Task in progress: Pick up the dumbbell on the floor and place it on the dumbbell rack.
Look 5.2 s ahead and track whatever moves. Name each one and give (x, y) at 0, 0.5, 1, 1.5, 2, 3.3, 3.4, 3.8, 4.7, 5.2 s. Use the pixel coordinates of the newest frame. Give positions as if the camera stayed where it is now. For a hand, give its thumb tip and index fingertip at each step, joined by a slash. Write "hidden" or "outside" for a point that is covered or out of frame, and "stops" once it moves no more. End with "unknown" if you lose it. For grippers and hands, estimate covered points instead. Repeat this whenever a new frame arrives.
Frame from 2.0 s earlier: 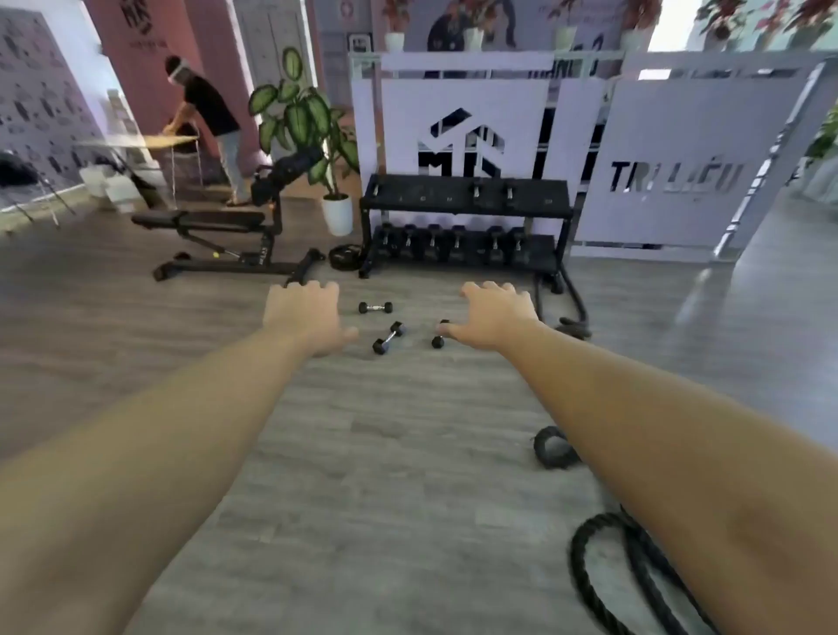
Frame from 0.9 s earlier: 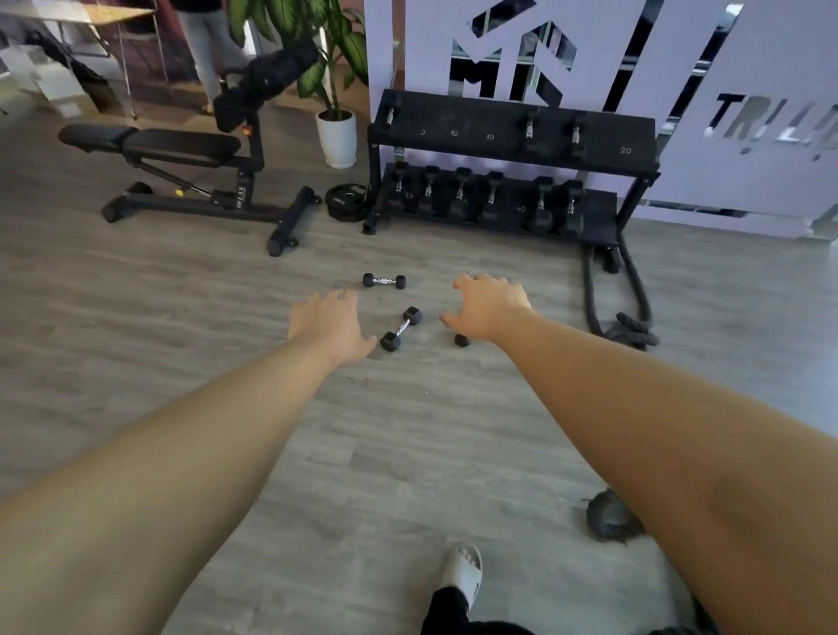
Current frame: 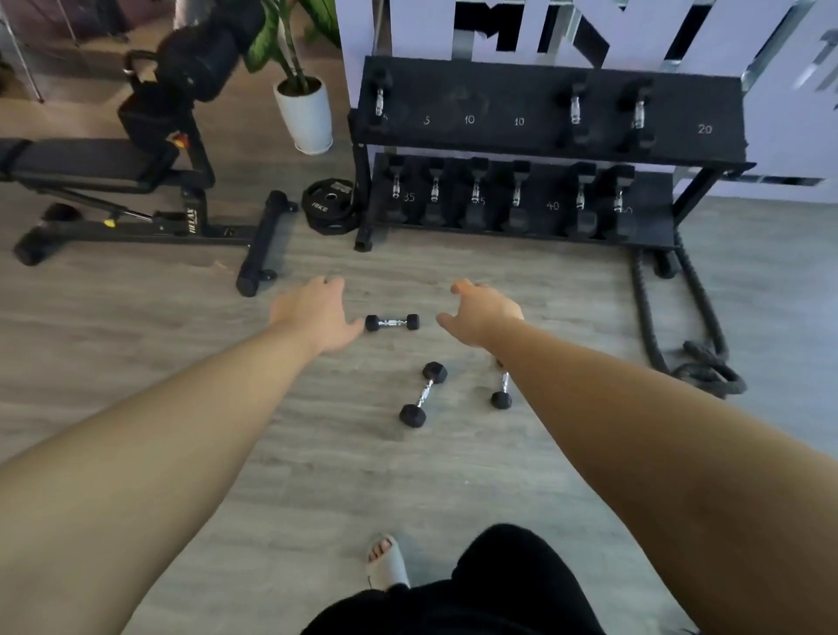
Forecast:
small black hex dumbbell: (392, 322) (392, 322) (392, 322) (393, 322) (392, 325) (403, 112) (409, 104) (423, 103) (423, 114) (423, 114)
left hand: (366, 316)/(339, 289) (375, 240)/(359, 226) (380, 256)/(369, 250) (383, 312)/(369, 311) (379, 310)/(372, 309) (400, 77)/(403, 64) (406, 70)/(410, 56) (424, 70)/(432, 60) (385, 82)/(392, 77) (379, 90)/(394, 79)
right hand: (441, 313)/(457, 287) (424, 243)/(437, 237) (408, 249)/(419, 248) (401, 309)/(414, 309) (405, 311)/(413, 312) (412, 113)/(420, 123) (416, 108)/(424, 119) (425, 108)/(431, 121) (386, 103)/(391, 125) (380, 115)/(390, 134)

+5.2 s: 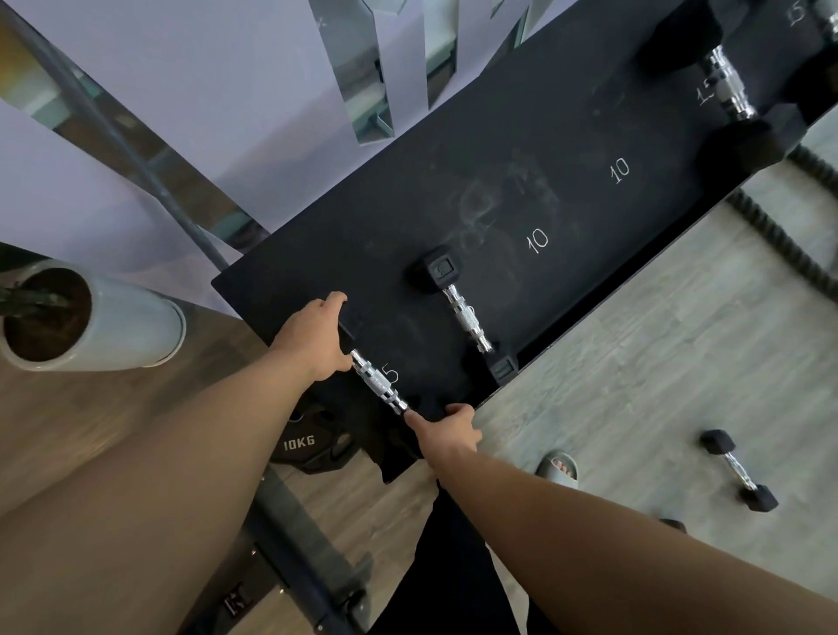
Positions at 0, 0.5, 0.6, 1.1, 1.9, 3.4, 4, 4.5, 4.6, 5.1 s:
medium black hex dumbbell: (378, 382) (378, 384) (381, 382) (469, 314) (631, 173) (651, 157) stops
left hand: (350, 359)/(342, 296) (352, 362)/(343, 299) (355, 363)/(346, 298) (450, 285)/(443, 204) (633, 136)/(625, 79) outside outside outside outside (830, 634)/(817, 598)
right hand: (410, 409)/(449, 411) (405, 408)/(441, 406) (411, 408)/(445, 404) (503, 342)/(534, 339) (677, 191)/(708, 205) outside outside outside outside outside

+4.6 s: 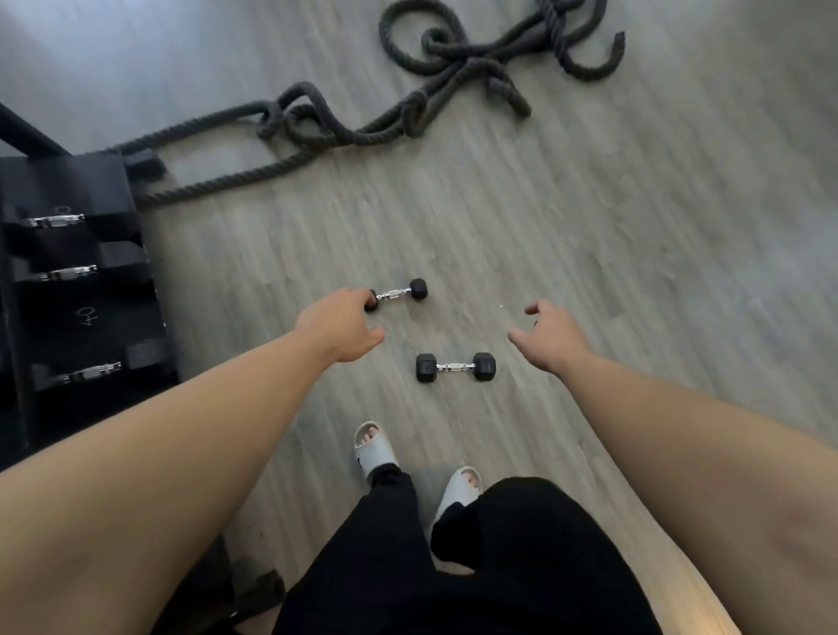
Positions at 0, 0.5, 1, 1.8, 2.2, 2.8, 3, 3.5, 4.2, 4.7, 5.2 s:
medium black hex dumbbell: (456, 367) (456, 367) (455, 367) (448, 369) (413, 340) (151, 333) (38, 386) outside outside outside outside
left hand: (380, 326)/(371, 301) (432, 348)/(417, 337) (445, 361)/(423, 350) (432, 363)/(420, 351) (391, 338)/(376, 321) (83, 347)/(23, 305) outside outside outside outside outside
right hand: (512, 331)/(528, 312) (505, 332)/(514, 324) (482, 349)/(495, 341) (464, 358)/(476, 348) (434, 328)/(450, 314) (173, 324)/(213, 305) (54, 381)/(112, 349) outside outside outside outside

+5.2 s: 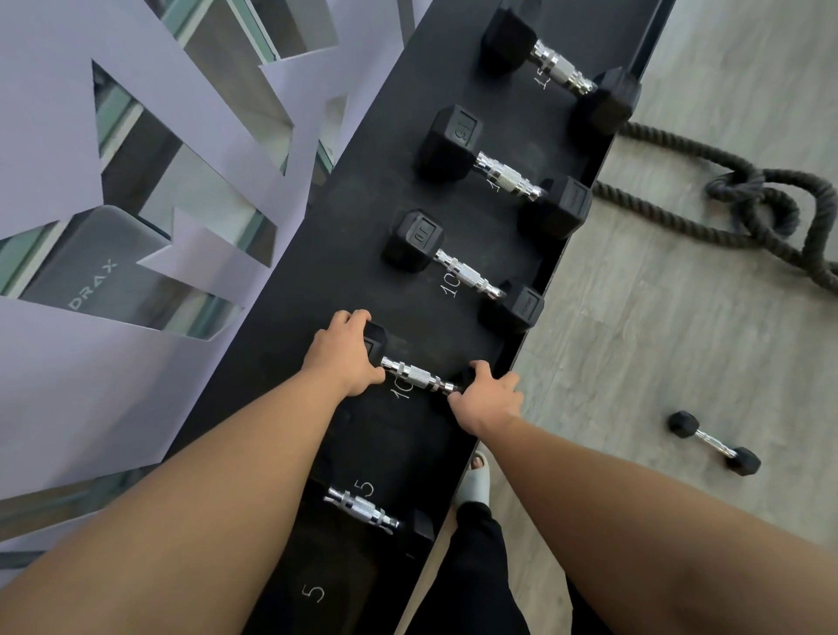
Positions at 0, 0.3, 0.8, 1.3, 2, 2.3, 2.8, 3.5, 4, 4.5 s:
small black hex dumbbell: (714, 443) (714, 443) (714, 443) (714, 443) (714, 443) (714, 443) (716, 442) (718, 436) outside outside
left hand: (380, 373)/(364, 318) (382, 376)/(369, 321) (516, 366)/(505, 345) outside/(821, 390) outside outside/(818, 397) (723, 430)/(701, 405) (726, 415)/(708, 408) outside/(826, 341) outside
right hand: (457, 393)/(474, 365) (452, 405)/(472, 377) (619, 422)/(634, 412) outside outside outside (770, 460)/(774, 455) (766, 438)/(767, 443) outside outside

